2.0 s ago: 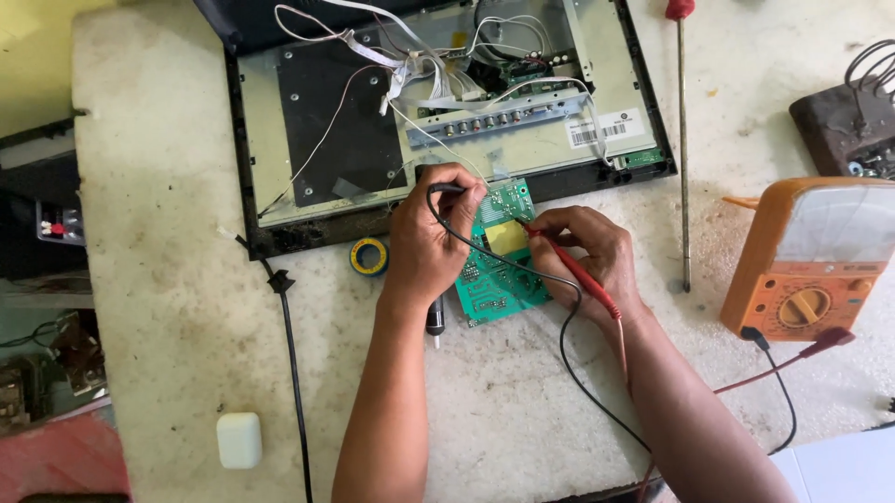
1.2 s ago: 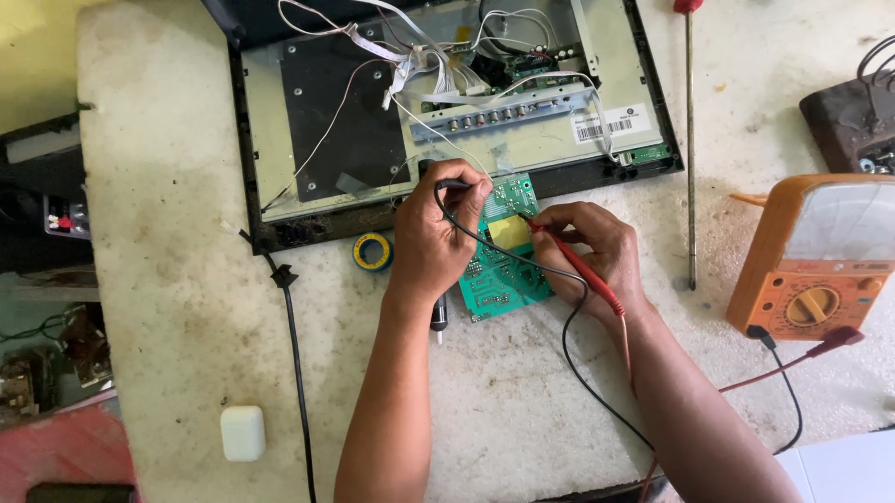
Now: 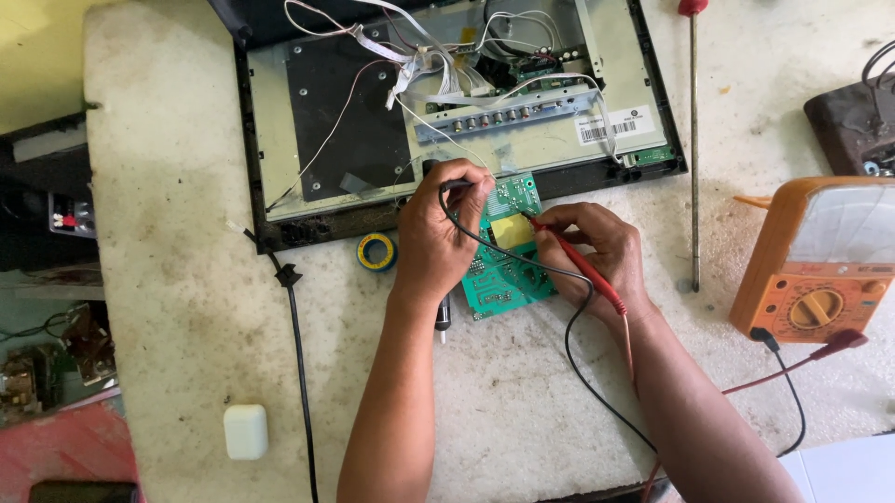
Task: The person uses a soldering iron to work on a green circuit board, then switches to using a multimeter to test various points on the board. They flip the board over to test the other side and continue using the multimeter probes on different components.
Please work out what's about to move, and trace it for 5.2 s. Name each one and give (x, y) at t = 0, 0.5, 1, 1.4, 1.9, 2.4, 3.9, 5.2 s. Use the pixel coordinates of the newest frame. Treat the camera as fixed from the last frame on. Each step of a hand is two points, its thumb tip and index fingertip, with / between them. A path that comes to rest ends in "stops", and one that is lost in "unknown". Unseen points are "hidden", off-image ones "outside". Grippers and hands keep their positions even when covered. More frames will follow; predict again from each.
green and white circuit board: (508, 249) (508, 249) (508, 249) (508, 249) (508, 249) (508, 249) (508, 249) (525, 225)
red multimeter probe: (580, 261) (580, 261) (579, 260) (580, 260) (579, 261) (579, 263) (579, 261) (637, 238)
black multimeter probe: (463, 183) (462, 183) (470, 184) (469, 184) (466, 184) (468, 185) (464, 188) (434, 209)
left hand: (484, 178)/(481, 178) (483, 178)/(480, 178) (493, 182)/(488, 182) (492, 182)/(486, 182) (491, 182)/(486, 185) (493, 183)/(485, 183) (492, 182)/(484, 180) (454, 194)/(461, 184)
right hand: (541, 235)/(542, 222) (540, 236)/(541, 223) (541, 236)/(542, 221) (541, 235)/(542, 222) (542, 236)/(543, 223) (539, 231)/(539, 221) (543, 236)/(541, 221) (571, 200)/(595, 193)

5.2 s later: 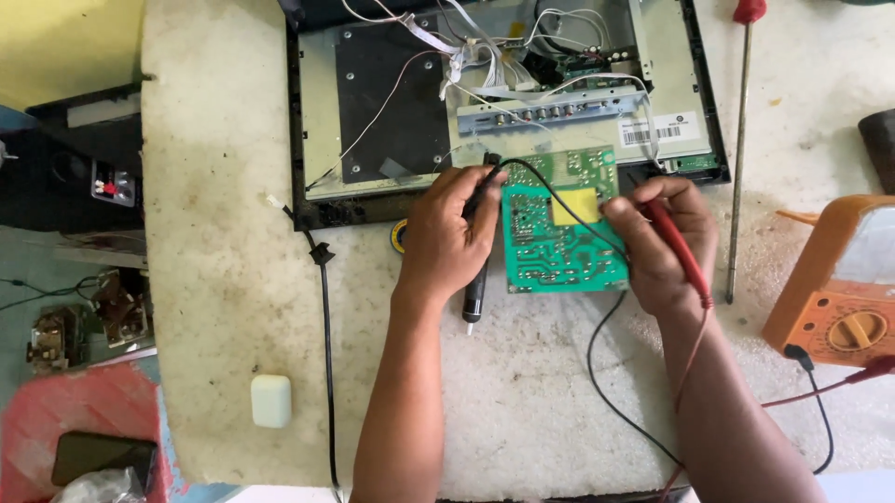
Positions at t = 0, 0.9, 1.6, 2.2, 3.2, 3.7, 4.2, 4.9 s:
green and white circuit board: (564, 221) (576, 255) (587, 227) (570, 259) (549, 275) stops
red multimeter probe: (677, 243) (629, 273) (717, 269) (685, 266) (707, 262) (802, 279) (771, 276) (696, 254)
black multimeter probe: (475, 197) (506, 207) (453, 186) (467, 193) (462, 197) (458, 204) (466, 196) (476, 209)
left hand: (497, 184)/(504, 174) (581, 248)/(564, 178) (464, 200)/(473, 184) (483, 213)/(473, 187) (477, 212)/(469, 186) (491, 189)/(484, 189) (492, 192)/(511, 161) (516, 209)/(508, 212)
right hand: (611, 199)/(636, 194) (567, 239)/(557, 225) (648, 234)/(666, 238) (619, 244)/(622, 236) (646, 231)/(656, 218) (733, 204)/(726, 188) (684, 211)/(672, 196) (617, 217)/(633, 212)

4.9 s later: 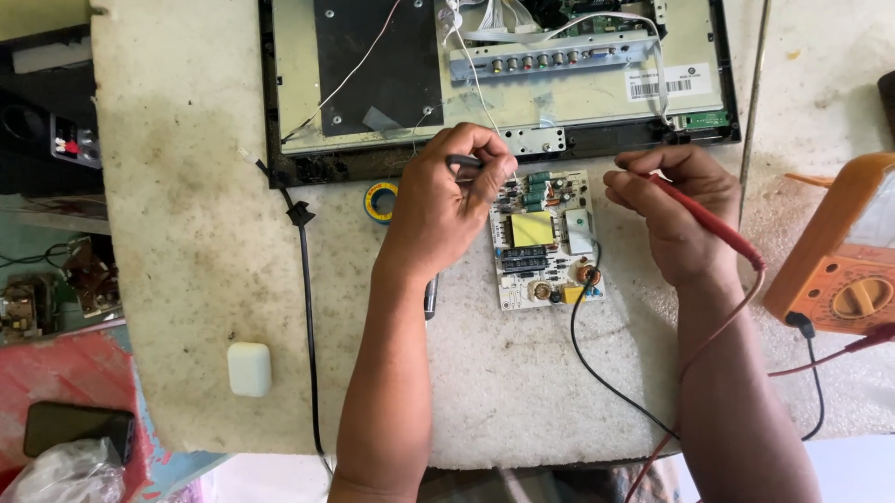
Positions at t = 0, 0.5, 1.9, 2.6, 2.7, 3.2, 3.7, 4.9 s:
red multimeter probe: (702, 217) (704, 223) (621, 220) (580, 240) stops
black multimeter probe: (468, 162) (518, 163) (468, 164) stops
left hand: (513, 162)/(504, 167) (537, 167)/(541, 156) (478, 182)/(482, 169) (482, 179)/(484, 167) stops
right hand: (619, 177)/(637, 171) (620, 189)/(628, 175) (570, 195)/(574, 178) (539, 215)/(544, 198) (539, 216)/(544, 202) (540, 218)/(545, 202) (538, 215)/(546, 203) (538, 216)/(541, 197)

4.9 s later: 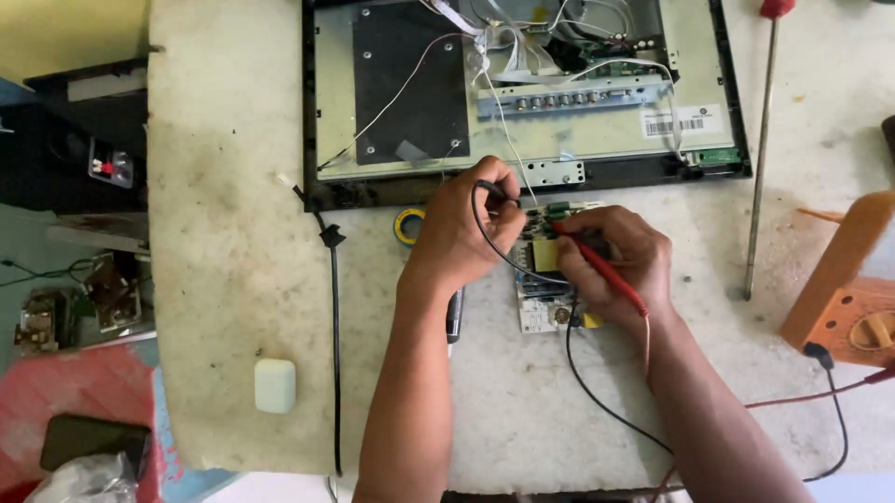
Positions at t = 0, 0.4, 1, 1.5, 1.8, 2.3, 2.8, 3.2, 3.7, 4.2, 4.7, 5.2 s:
red multimeter probe: (603, 268) (617, 271) (604, 285) (650, 240) (646, 210) (631, 215) (621, 220) (624, 221) (635, 217) (628, 217) (626, 217) (616, 225)
right hand: (559, 243)/(563, 225) (569, 242)/(571, 227) (568, 250)/(568, 238) (576, 232)/(580, 221) (576, 204)/(568, 204) (576, 214)/(565, 210) (565, 213)/(562, 207) (563, 218)/(564, 213) (573, 215)/(565, 210) (572, 214)/(564, 211) (572, 214)/(563, 213) (560, 219)/(559, 214)

